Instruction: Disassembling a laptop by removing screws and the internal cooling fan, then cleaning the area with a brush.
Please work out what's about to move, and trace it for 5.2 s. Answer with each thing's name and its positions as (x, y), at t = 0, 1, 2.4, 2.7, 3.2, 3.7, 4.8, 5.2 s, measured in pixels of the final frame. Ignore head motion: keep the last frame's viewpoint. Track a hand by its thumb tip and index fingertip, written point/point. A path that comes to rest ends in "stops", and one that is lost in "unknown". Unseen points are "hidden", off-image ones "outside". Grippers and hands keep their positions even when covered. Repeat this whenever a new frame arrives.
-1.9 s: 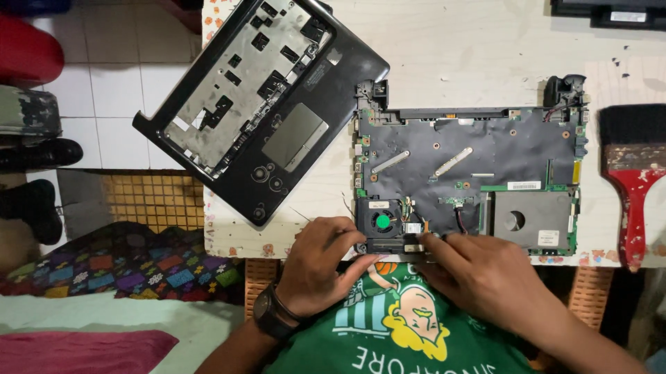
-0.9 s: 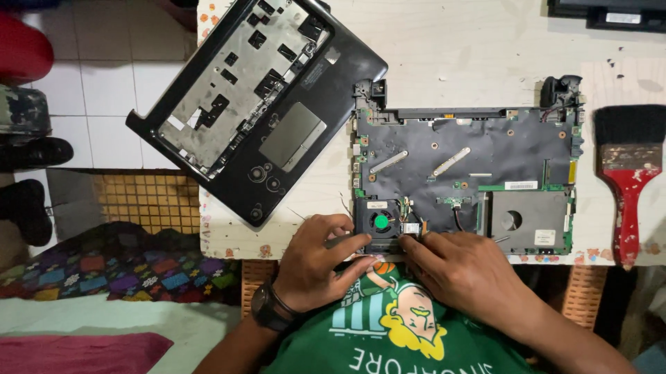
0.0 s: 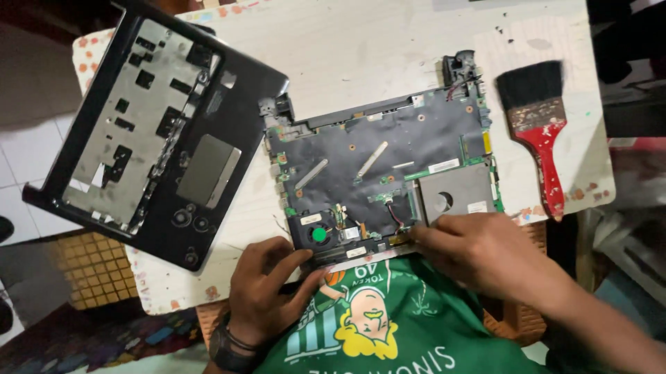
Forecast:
red-handled screwdriver: hidden (586, 3) (506, 230) (494, 242) (490, 254) (526, 272) (462, 250) (462, 259)
left hand: (323, 270)/(306, 251) (322, 269)/(308, 252) (392, 265)/(383, 234) (390, 257)/(383, 244) (381, 254)/(382, 248) (387, 263)/(375, 224) (384, 251)/(383, 243) (443, 266)/(433, 242)
right hand: (428, 254)/(416, 231) outside/(594, 8) (565, 241)/(511, 211) (553, 251)/(509, 220) (540, 275)/(504, 232) (566, 302)/(525, 251) (449, 258)/(453, 240) (438, 284)/(457, 253)

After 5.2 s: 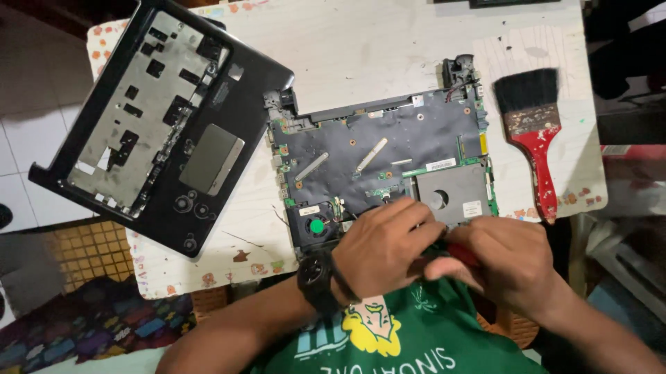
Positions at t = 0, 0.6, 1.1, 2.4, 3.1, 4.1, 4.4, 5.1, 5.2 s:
red-handled screwdriver: (456, 250) (447, 249) (449, 247) (447, 246) (441, 248) (442, 247) (442, 248) (437, 247) (437, 245)
left hand: (438, 257)/(428, 235) (436, 248)/(442, 235) (446, 255)/(448, 236) (437, 254)/(441, 237) (416, 239)/(431, 242) (409, 232)/(432, 239) (407, 232)/(426, 237) (409, 235)/(416, 240) (407, 236)/(417, 240)
right hand: (432, 274)/(452, 245) (432, 292)/(484, 253) (442, 291)/(484, 244) (451, 264)/(475, 251) (439, 271)/(446, 247) (441, 270)/(452, 250) (445, 268)/(430, 238) (428, 266)/(463, 254) (427, 267)/(465, 253)

